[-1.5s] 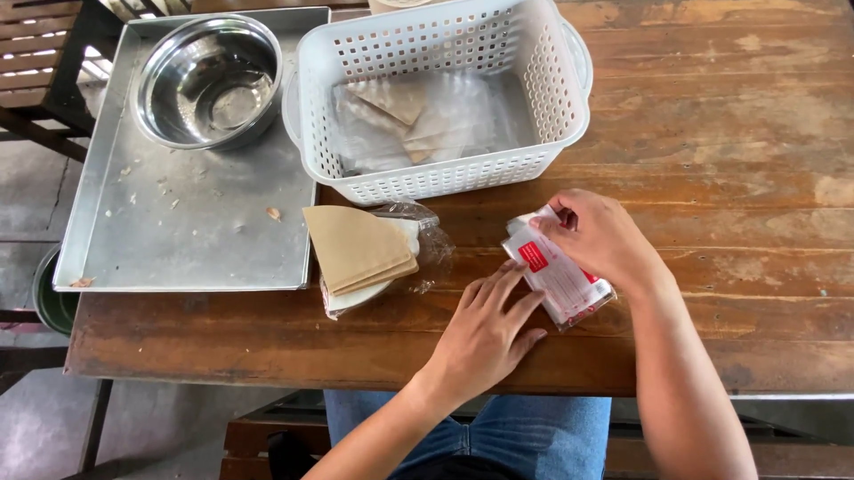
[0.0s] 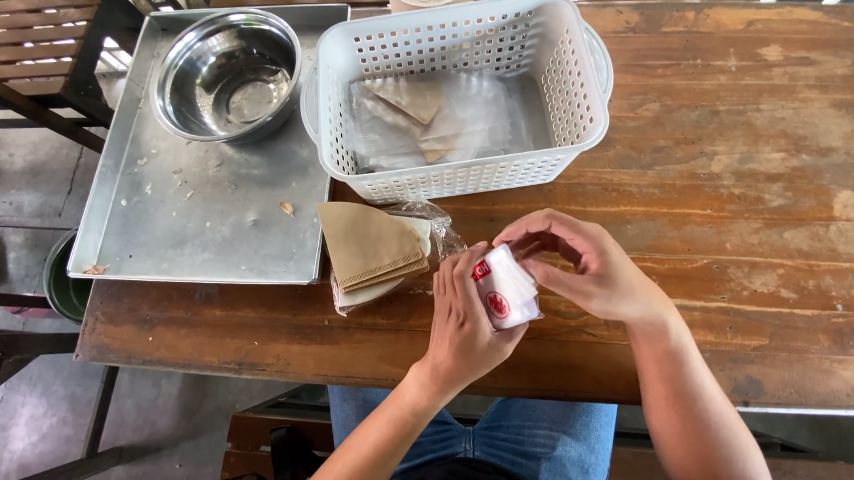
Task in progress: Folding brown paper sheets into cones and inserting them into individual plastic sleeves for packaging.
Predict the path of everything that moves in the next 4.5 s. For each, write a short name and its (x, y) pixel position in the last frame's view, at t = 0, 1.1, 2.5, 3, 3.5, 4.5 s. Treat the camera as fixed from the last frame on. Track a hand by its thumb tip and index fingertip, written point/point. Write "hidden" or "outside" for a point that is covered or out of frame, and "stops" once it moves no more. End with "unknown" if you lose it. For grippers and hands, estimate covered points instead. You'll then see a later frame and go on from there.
red and white BOYO packet: (506, 288) (500, 290) (503, 296) (488, 300) (504, 308) (504, 301)
left hand: (525, 315)/(485, 244) (538, 306)/(474, 247) (499, 299)/(487, 315) (469, 285)/(466, 281) (499, 295)/(502, 276) (555, 368)/(490, 234)
right hand: (525, 267)/(502, 241) (518, 271)/(505, 278) (504, 291)/(509, 286) (505, 289)/(500, 282) (509, 295)/(500, 290) (502, 294)/(514, 296)

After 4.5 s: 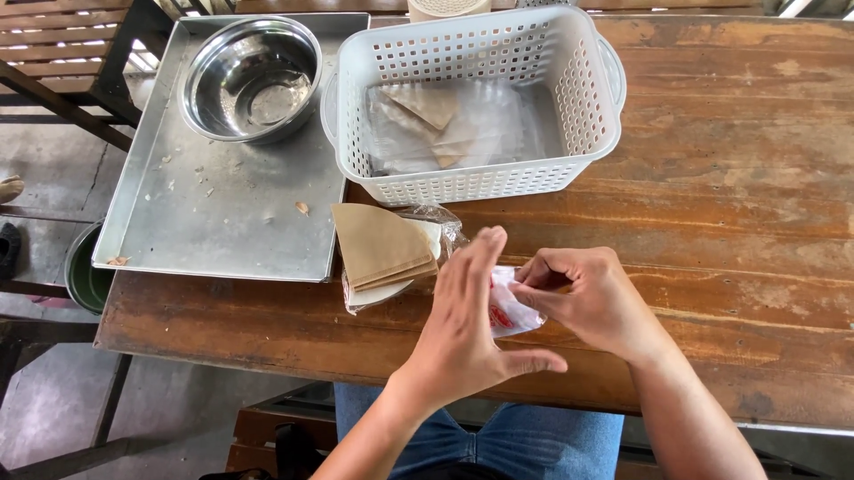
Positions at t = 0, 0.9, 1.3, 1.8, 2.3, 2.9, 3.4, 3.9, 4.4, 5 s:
red and white BOYO packet: (511, 304) (514, 311) (509, 304) (506, 299) (492, 298) (502, 305) (484, 297) (463, 293) (464, 296) (457, 296)
left hand: (560, 371)/(499, 236) (501, 320)/(500, 261) (504, 316)/(493, 250) (500, 317)/(488, 249) (507, 310)/(472, 261) (505, 311)/(480, 260) (506, 310)/(451, 256) (497, 314)/(427, 260) (490, 309)/(430, 255) (485, 310)/(453, 264)
right hand: (510, 297)/(521, 299) (515, 285)/(503, 293) (516, 283)/(502, 291) (511, 284)/(498, 292) (507, 285)/(495, 286) (502, 295)/(487, 297) (481, 288)/(463, 297) (464, 264)/(466, 283) (460, 276)/(464, 288) (447, 278)/(456, 283)

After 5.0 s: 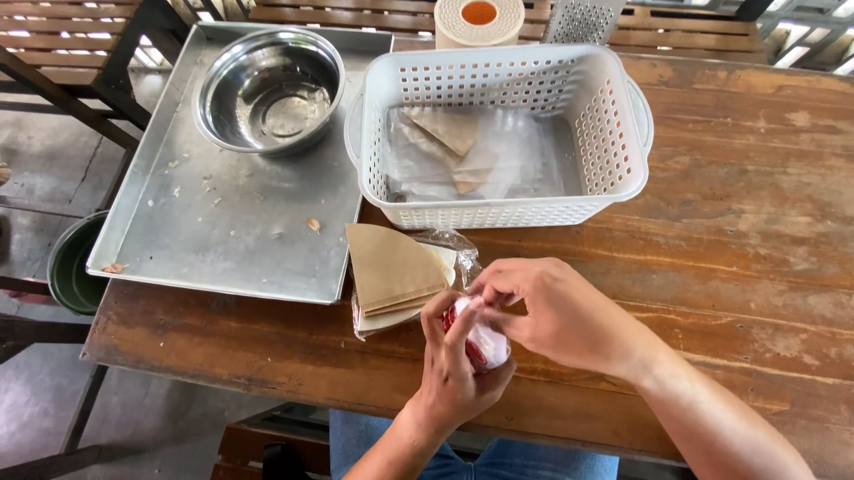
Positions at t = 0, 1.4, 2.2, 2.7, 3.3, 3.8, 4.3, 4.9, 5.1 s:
red and white BOYO packet: (478, 335) (479, 333) (471, 343) (472, 349) (465, 353) (467, 331) (596, 317) (637, 285) (637, 285)
clear plastic sleeve: hidden hidden hidden hidden (587, 297) (540, 314) (540, 314) (567, 332) (569, 362)
clear plastic sleeve: hidden hidden hidden hidden (587, 297) (540, 314) (540, 314) (570, 335) (572, 366)
clear plastic sleeve: hidden hidden hidden hidden (587, 297) (540, 314) (540, 314) (570, 335) (572, 366)
left hand: (502, 348)/(476, 301) (512, 347)/(458, 300) (493, 351)/(479, 324) (491, 352)/(476, 326) (512, 356)/(463, 335) (480, 348)/(426, 279) (493, 313)/(469, 262) (521, 312)/(520, 294) (516, 307)/(496, 315)
right hand: (471, 317)/(479, 321) (479, 315)/(489, 323) (471, 311)/(474, 321) (482, 315)/(486, 326) (608, 227)/(588, 208) (556, 253)/(554, 244) (603, 303)/(587, 305) (548, 320)/(547, 248) (543, 308)/(551, 310)

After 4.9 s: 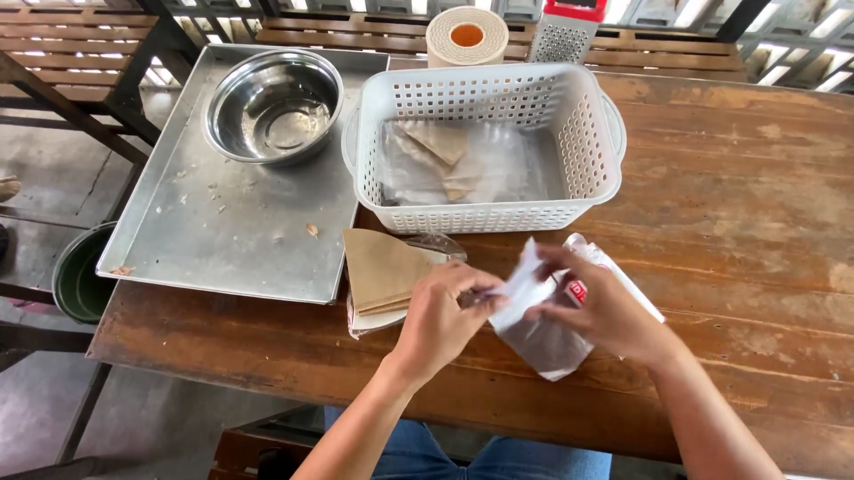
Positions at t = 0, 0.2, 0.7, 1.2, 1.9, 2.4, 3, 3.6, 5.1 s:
clear plastic sleeve: (539, 317) (537, 343) (514, 324) (501, 309) (506, 314) (557, 293) (527, 312) (499, 304) (499, 304)
clear plastic sleeve: (539, 317) (537, 343) (514, 324) (501, 309) (503, 314) (399, 300) (392, 279) (479, 326) (525, 322)
clear plastic sleeve: (539, 317) (538, 342) (515, 324) (500, 307) (505, 311) (404, 297) (407, 273) (487, 317) (404, 339)
left hand: (505, 308)/(503, 291) (498, 300)/(479, 308) (487, 304)/(472, 279) (468, 300)/(462, 290) (484, 311)/(470, 299) (374, 274)/(379, 278) (406, 301)/(391, 273) (488, 315)/(452, 318) (375, 294)/(393, 291)
right hand: (530, 316)/(530, 249) (526, 305)/(533, 306) (537, 290)/(546, 300) (561, 268)/(546, 278) (562, 266)/(555, 258) (620, 249)/(611, 244) (572, 274)/(563, 241) (537, 337)/(508, 318) (554, 282)/(566, 258)

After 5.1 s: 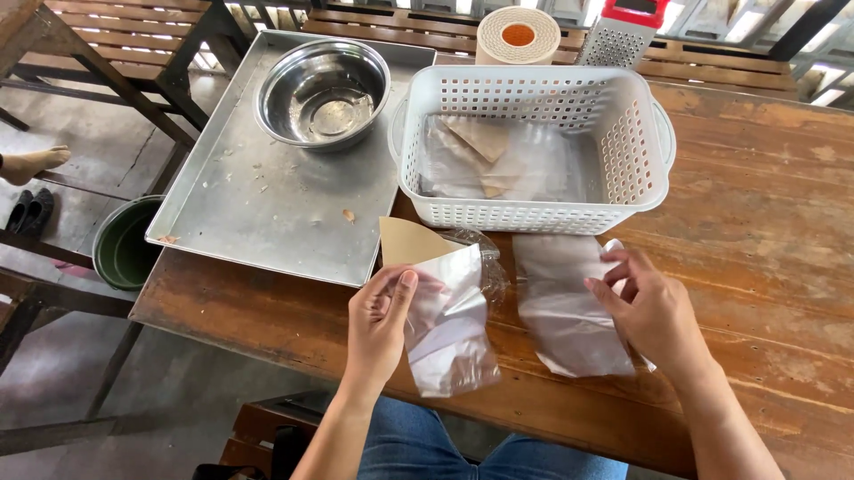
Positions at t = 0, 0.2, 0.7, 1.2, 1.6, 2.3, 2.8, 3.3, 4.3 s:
clear plastic sleeve: (448, 321) (448, 319) (495, 342) (511, 348) (536, 330) (510, 339) stops
brown paper sheet: (411, 245) (411, 245) (411, 245) (411, 245) (411, 245) (422, 252) (429, 251) (426, 248) (422, 252)
left hand: (415, 278)/(432, 278) (426, 280)/(437, 275) (518, 309)/(520, 306) (504, 335)/(506, 310) (448, 299)/(451, 286) (460, 287)/(444, 252) (457, 283)/(449, 253) (457, 282)/(448, 262) (452, 281)/(450, 271)
right hand: (588, 286)/(602, 264) (601, 274)/(612, 257) (530, 333)/(529, 328) (576, 305)/(568, 297) (580, 287)/(580, 279) (579, 263)/(587, 240) (575, 263)/(575, 247) (508, 294)/(497, 281) (469, 285)/(473, 270)

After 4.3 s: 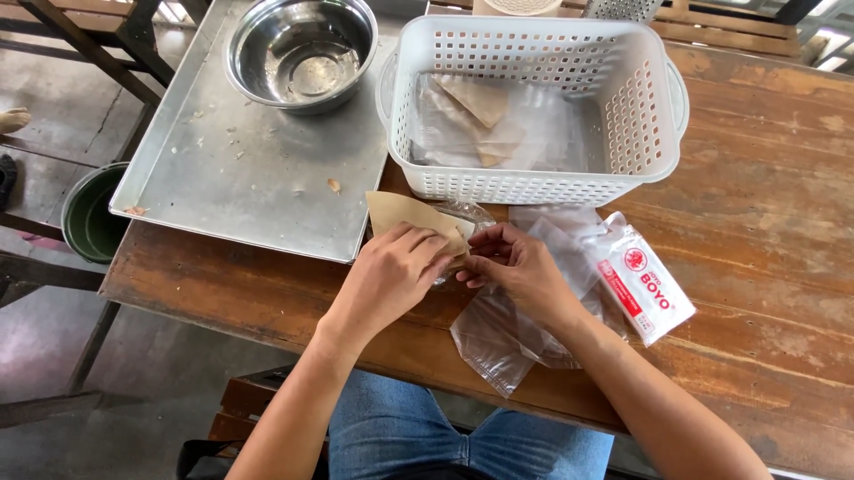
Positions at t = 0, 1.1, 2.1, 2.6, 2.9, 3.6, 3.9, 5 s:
brown paper sheet: (416, 227) (417, 214) (459, 251) (451, 250) (472, 252) (465, 235) (466, 234) (474, 247)
left hand: (447, 257)/(445, 246) (427, 240)/(429, 235) (456, 263)/(458, 219) (419, 260)/(440, 233) (448, 278)/(459, 252) (431, 262)/(429, 248) (426, 260)/(412, 239) (448, 268)/(445, 245)
right hand: (465, 260)/(469, 244) (465, 260)/(463, 249) (477, 250)/(474, 262) (484, 250)/(488, 215) (478, 272)/(474, 247) (480, 266)/(482, 271) (487, 252)/(487, 265) (493, 249)/(500, 208)

